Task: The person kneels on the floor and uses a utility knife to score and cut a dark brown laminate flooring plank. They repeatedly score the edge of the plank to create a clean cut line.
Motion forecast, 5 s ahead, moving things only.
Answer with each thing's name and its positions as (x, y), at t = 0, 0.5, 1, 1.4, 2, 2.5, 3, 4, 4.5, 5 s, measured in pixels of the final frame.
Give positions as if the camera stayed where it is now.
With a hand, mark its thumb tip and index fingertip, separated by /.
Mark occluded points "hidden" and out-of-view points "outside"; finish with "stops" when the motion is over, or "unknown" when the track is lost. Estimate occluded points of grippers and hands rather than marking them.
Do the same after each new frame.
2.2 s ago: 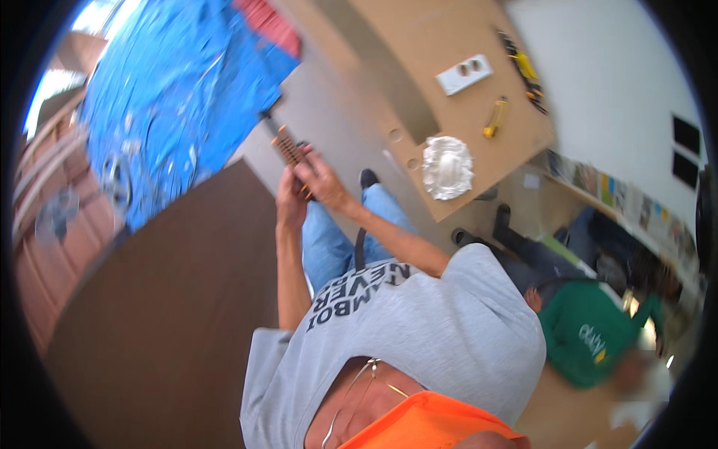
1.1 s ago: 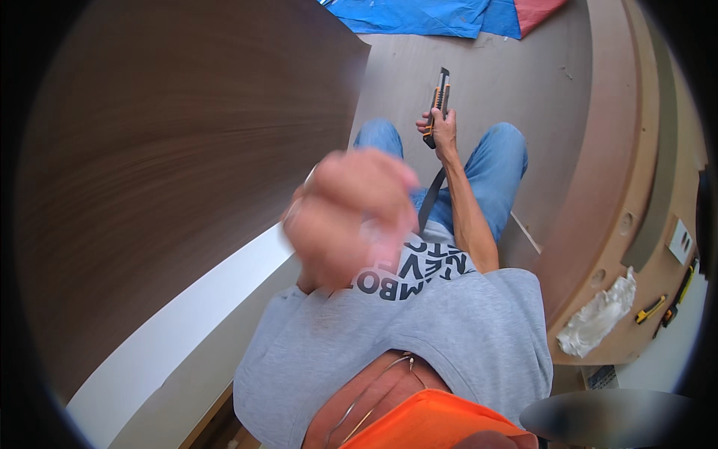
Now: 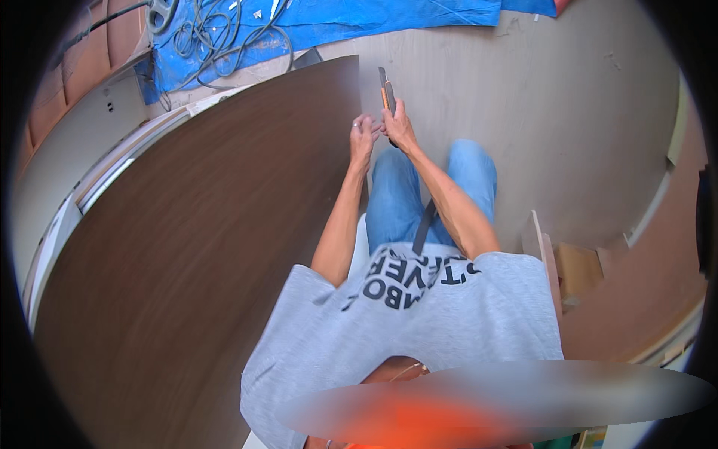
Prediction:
black and orange utility knife: (389, 102) (367, 83) stops
left hand: (370, 119)/(373, 117) (375, 90)/(371, 89) (371, 88)/(370, 87) (371, 88)/(369, 87) (369, 88)/(371, 89) (368, 87)/(369, 87) (368, 88)/(369, 87) (368, 90)/(369, 89) stops
right hand: (385, 109)/(393, 101) (363, 95)/(369, 91) (362, 93)/(369, 83) (362, 92)/(368, 82) (360, 93)/(366, 91) stops

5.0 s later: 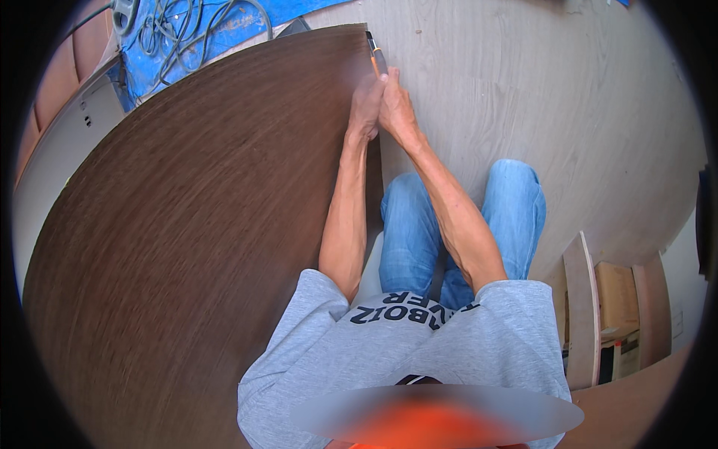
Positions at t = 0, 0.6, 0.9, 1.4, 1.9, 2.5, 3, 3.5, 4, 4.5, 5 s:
black and orange utility knife: (379, 64) (380, 67) (380, 68) (380, 72) (383, 78) (382, 82) (382, 87) (383, 91) (382, 97) (384, 102) (384, 109)
right hand: (377, 82)/(384, 79) (378, 87)/(385, 83) (376, 89)/(386, 85) (379, 92)/(387, 89) (380, 96)/(388, 92) (380, 101)/(386, 98) (379, 106)/(387, 101) (377, 111)/(387, 107) (376, 117)/(386, 113) (380, 119)/(387, 117) (381, 126)/(386, 122)

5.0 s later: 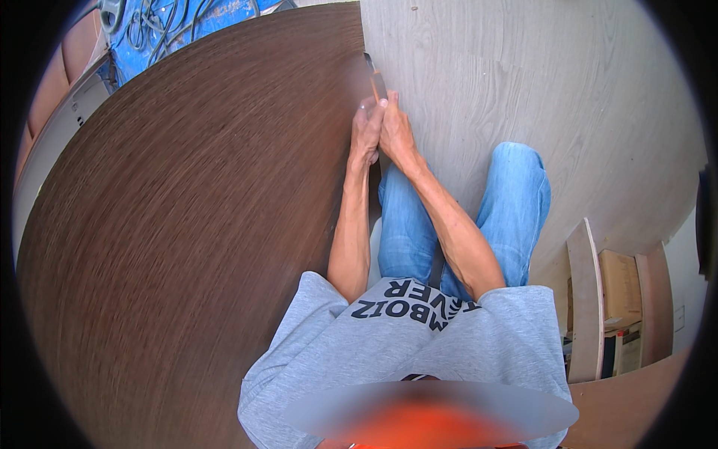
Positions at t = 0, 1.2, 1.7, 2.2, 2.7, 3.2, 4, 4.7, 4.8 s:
black and orange utility knife: (378, 89) (381, 104) (409, 105) (499, 55) (514, 47) (514, 45) (383, 33) stops
left hand: (384, 101)/(382, 98) (386, 118)/(385, 115) (384, 105)/(381, 99) (424, 59)/(419, 37) (438, 66)/(434, 45) (442, 63)/(433, 44) (370, 61)/(376, 53) (388, 40)/(387, 39) (388, 40)/(388, 40)
right hand: (374, 106)/(380, 102) (379, 123)/(381, 121) (405, 118)/(413, 106) (484, 62)/(500, 54) (498, 49)/(517, 43) (498, 47)/(517, 43) (387, 50)/(392, 25) stops

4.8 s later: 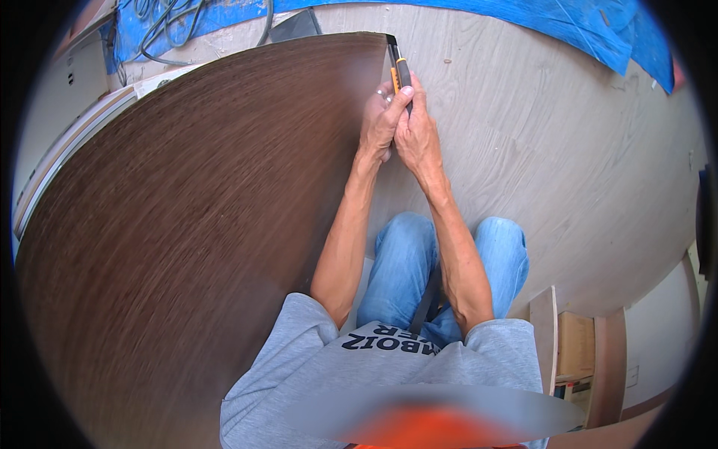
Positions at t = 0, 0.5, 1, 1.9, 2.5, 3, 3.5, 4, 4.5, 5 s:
black and orange utility knife: (402, 81) (399, 81) (397, 85) (395, 90) (394, 95) (393, 98) (394, 101) (393, 105) (392, 108) (393, 111)
left hand: (409, 91)/(406, 85) (405, 92)/(401, 86) (403, 97)/(399, 91) (402, 103)/(398, 96) (401, 108)/(395, 100) (399, 112)/(394, 103) (399, 117)/(395, 108) (398, 121)/(394, 111) (397, 124)/(394, 113) (397, 126)/(394, 117)
right hand: (401, 102)/(414, 75) (396, 100)/(407, 72) (393, 105)/(407, 79) (390, 111)/(400, 95) (390, 114)/(396, 100) (390, 119)/(395, 104) (387, 123)/(392, 112) (387, 126)/(391, 115) (389, 129)/(390, 119) (388, 133)/(392, 121)

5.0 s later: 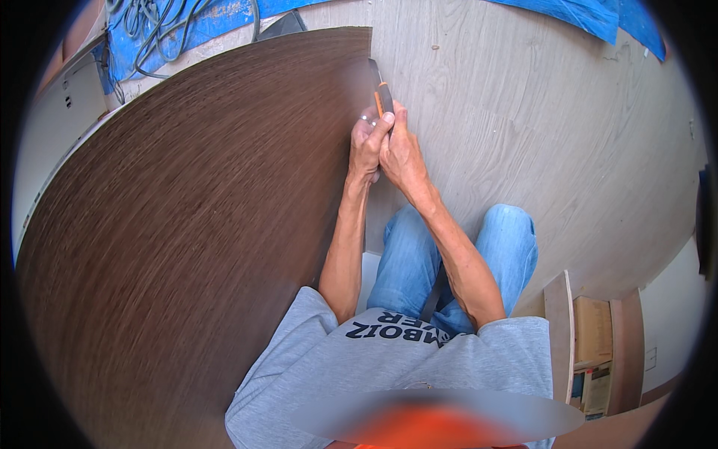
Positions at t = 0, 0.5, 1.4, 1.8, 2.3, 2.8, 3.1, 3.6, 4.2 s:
black and orange utility knife: (384, 101) (382, 108) (382, 122) (381, 126) (380, 132) (381, 139) (379, 144) (380, 152) (393, 148)
left hand: (390, 116)/(386, 108) (389, 122)/(386, 114) (388, 135)/(385, 127) (387, 140)/(385, 132) (386, 143)/(386, 137) (387, 153)/(383, 144) (385, 158)/(381, 149) (385, 165)/(383, 156) (376, 144)/(374, 132)
right hand: (381, 122)/(384, 111) (380, 128)/(383, 117) (377, 141)/(379, 131) (378, 146)/(380, 137) (378, 150)/(380, 140) (376, 159)/(382, 143) (375, 164)/(384, 148) (375, 172)/(384, 156) (393, 165)/(402, 139)

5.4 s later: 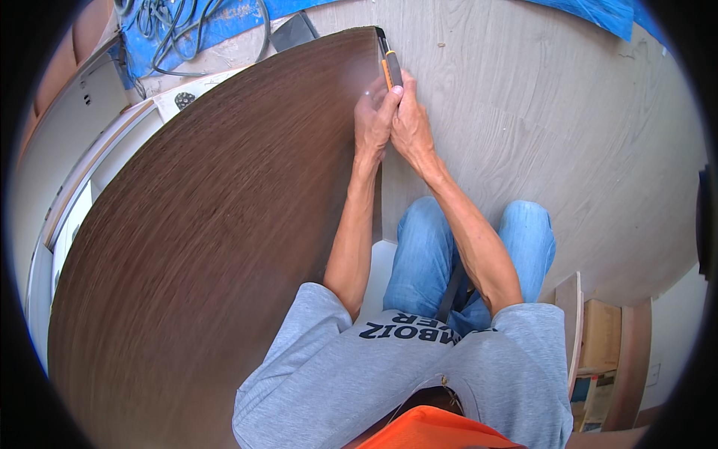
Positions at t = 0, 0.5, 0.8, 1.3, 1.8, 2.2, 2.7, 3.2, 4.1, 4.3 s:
black and orange utility knife: (392, 72) (392, 77) (389, 84) (394, 74) (395, 72) (397, 76) (397, 86) (391, 94) (399, 82) (388, 68)
left hand: (400, 88)/(387, 78) (397, 94)/(387, 82) (394, 103)/(391, 91) (402, 92)/(391, 76) (400, 92)/(403, 82) (403, 93)/(394, 81) (404, 102)/(395, 88) (397, 111)/(391, 99) (363, 29)/(359, 17) (349, 17)/(347, 14)
right hand: (383, 95)/(401, 70) (383, 100)/(397, 79) (382, 107)/(394, 85) (381, 100)/(401, 75) (385, 99)/(402, 74) (388, 100)/(401, 77) (389, 109)/(400, 86) (383, 118)/(392, 101) (398, 108)/(411, 85) (387, 92)/(399, 70)

